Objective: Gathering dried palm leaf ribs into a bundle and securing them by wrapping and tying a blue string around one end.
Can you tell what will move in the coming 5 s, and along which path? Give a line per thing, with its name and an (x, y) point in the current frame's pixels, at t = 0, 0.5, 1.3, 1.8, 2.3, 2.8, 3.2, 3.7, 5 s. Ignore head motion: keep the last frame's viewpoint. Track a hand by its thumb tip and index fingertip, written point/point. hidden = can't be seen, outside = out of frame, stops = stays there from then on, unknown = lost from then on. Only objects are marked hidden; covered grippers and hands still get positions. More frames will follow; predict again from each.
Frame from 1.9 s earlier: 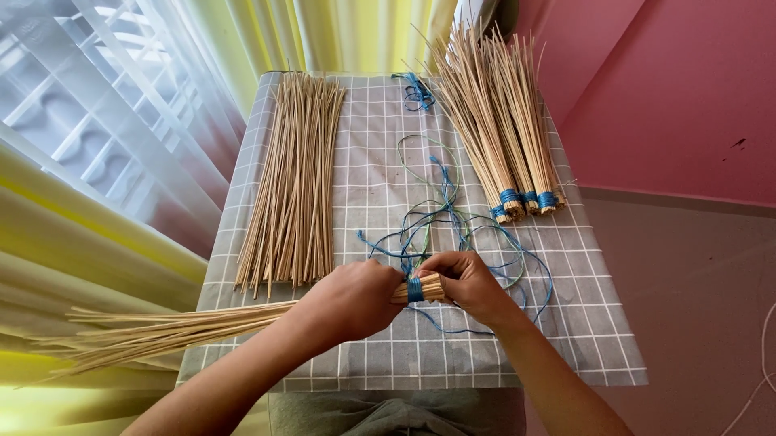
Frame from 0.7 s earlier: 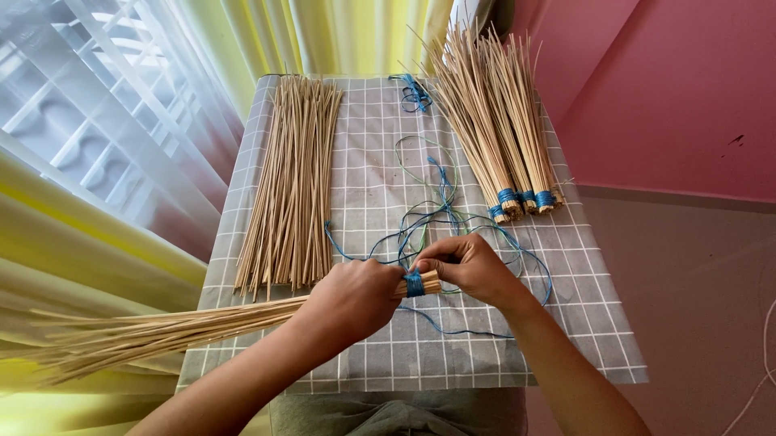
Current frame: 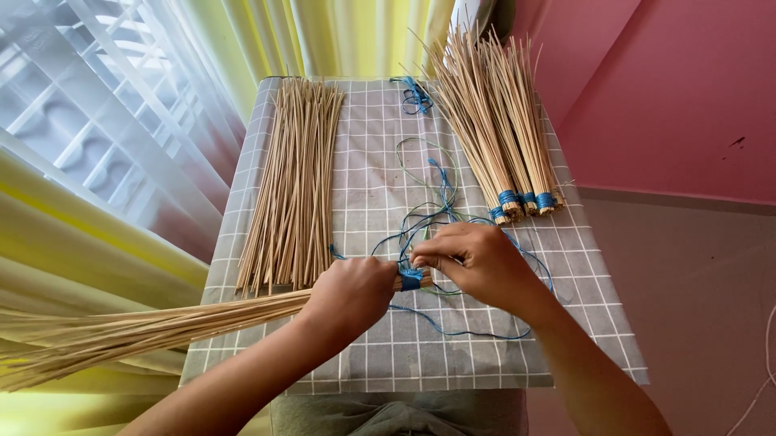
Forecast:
bundle of dried palm leaf ribs: (224, 317) (225, 315) (230, 315) (214, 312) (229, 322) (212, 322) (231, 329) (214, 321) (235, 333)
blue binding string: (410, 279) (398, 261) (409, 274) (390, 266) (405, 279) (390, 272) (411, 293) (386, 258) (404, 274)
left hand: (382, 283)/(384, 283) (371, 272)/(380, 267) (382, 285)/(384, 287) (365, 267)/(356, 276) (386, 282)/(379, 287) (373, 275)/(358, 285) (384, 304)/(389, 298) (367, 260)/(358, 278) (379, 289)/(380, 289)
right hand: (421, 257)/(413, 253) (415, 271)/(407, 276) (415, 252)/(409, 256) (418, 282)/(414, 278) (421, 273)/(412, 269) (421, 291)/(424, 288) (410, 270)/(407, 263) (420, 309)/(417, 288) (420, 282)/(409, 277)

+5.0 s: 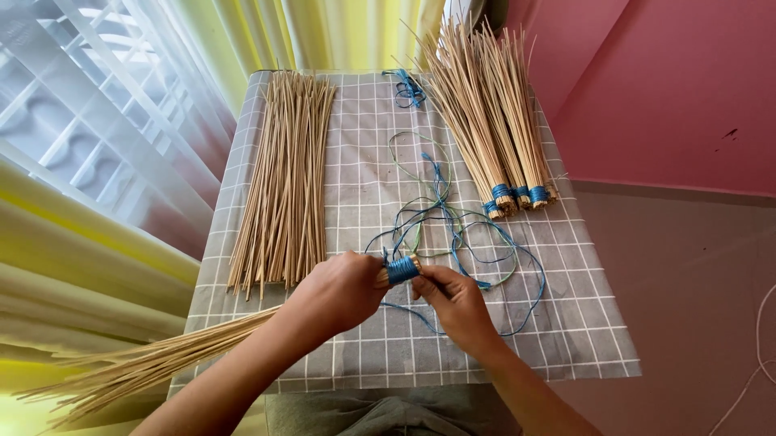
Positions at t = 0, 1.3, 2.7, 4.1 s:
bundle of dried palm leaf ribs: (230, 332) (246, 345) (324, 415) (367, 407)
blue binding string: (401, 270) (428, 305) (397, 315) (413, 304)
left hand: (376, 286)/(376, 285) (402, 314)/(392, 323) (415, 320)/(409, 362) (397, 296)/(419, 319)
right hand: (417, 277)/(406, 272) (422, 285)/(422, 282) (404, 305)/(399, 306) (409, 292)/(401, 286)

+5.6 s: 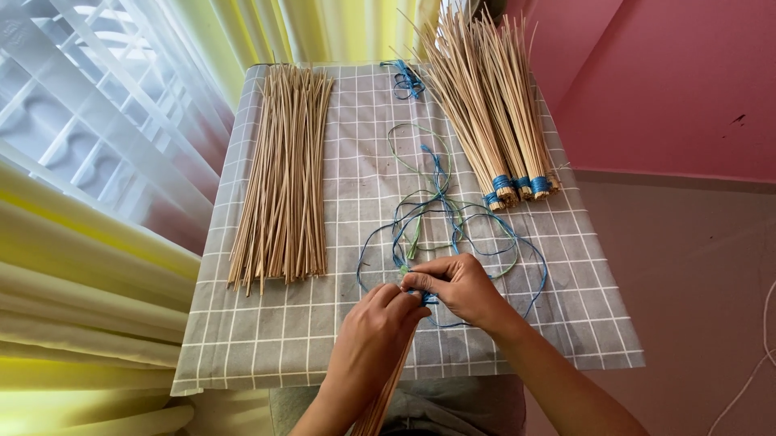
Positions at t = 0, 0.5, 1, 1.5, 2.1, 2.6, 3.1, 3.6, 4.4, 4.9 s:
right hand: (409, 283)/(403, 276) (408, 279)/(401, 274) (404, 283)/(398, 281) (402, 286)/(391, 279) (432, 305)/(414, 290) (440, 303)/(424, 291) (427, 297)/(441, 303) (432, 305)/(420, 284) (430, 312)/(431, 297) (427, 311)/(424, 298)

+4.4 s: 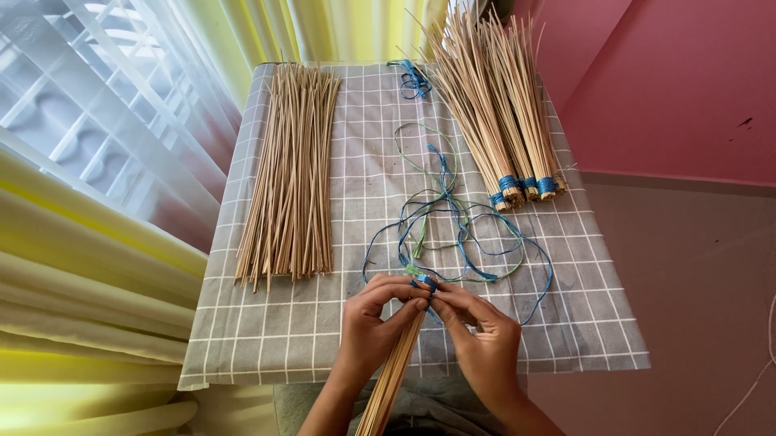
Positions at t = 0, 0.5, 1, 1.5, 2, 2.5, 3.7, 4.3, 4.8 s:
left hand: (428, 309)/(427, 297) (426, 308)/(427, 294) (425, 302)/(428, 286) (412, 296)/(411, 284) (414, 284)/(412, 286) (416, 285)/(415, 295) (416, 304)/(414, 297) (413, 300)/(408, 299) (413, 300)/(408, 300)
right hand: (434, 311)/(435, 296) (431, 310)/(428, 298) (429, 307)/(428, 293) (425, 309)/(428, 290) (435, 313)/(434, 295) (441, 317)/(437, 302) (433, 291)/(426, 279) (434, 293)/(427, 277) (434, 302)/(423, 286)

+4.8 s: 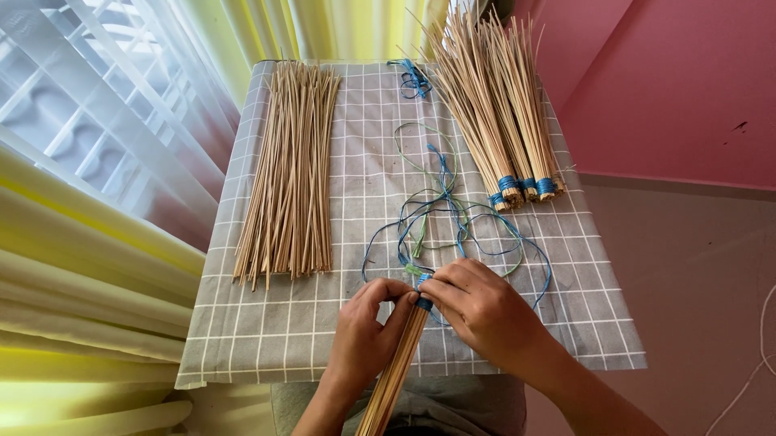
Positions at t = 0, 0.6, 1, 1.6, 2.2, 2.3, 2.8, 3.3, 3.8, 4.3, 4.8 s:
blue binding string: (423, 298) (424, 301) (423, 292) (422, 285) (422, 289) (422, 287) (432, 297) (427, 282) stops
left hand: (413, 299)/(407, 299) (414, 296)/(411, 293) (419, 296)/(412, 299) (409, 288)/(413, 293) (418, 295)/(421, 297) (422, 297)/(421, 302) (424, 297)/(425, 299) (421, 294)/(421, 297) (414, 291)/(408, 292) (415, 312)/(412, 304) (412, 297)/(408, 298)
right hand: (434, 301)/(422, 285) (429, 296)/(424, 286) (431, 294)/(427, 284) (421, 305)/(422, 285) (432, 297)/(433, 294) (432, 305)/(436, 293) (435, 280)/(442, 282) (433, 300)/(437, 300) (441, 305)/(445, 305) (444, 303)/(440, 291) (441, 310)/(437, 304)

